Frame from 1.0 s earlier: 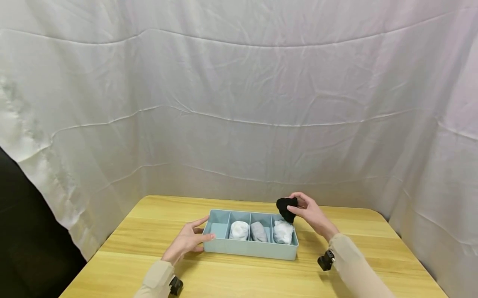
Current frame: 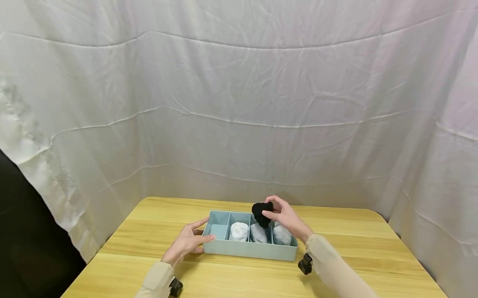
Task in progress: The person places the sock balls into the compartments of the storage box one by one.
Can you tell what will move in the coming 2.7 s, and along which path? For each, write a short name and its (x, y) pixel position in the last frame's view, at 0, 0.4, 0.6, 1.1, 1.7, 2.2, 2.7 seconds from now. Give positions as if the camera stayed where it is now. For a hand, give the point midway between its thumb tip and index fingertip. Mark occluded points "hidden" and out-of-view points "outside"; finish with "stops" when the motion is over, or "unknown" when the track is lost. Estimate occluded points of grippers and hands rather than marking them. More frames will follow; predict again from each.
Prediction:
black sock ball: (262, 214) (254, 215) (249, 215) (239, 216) (227, 217) (222, 218) (221, 220)
right hand: (264, 208) (256, 209) (251, 210) (242, 211) (229, 212) (224, 213) (224, 215)

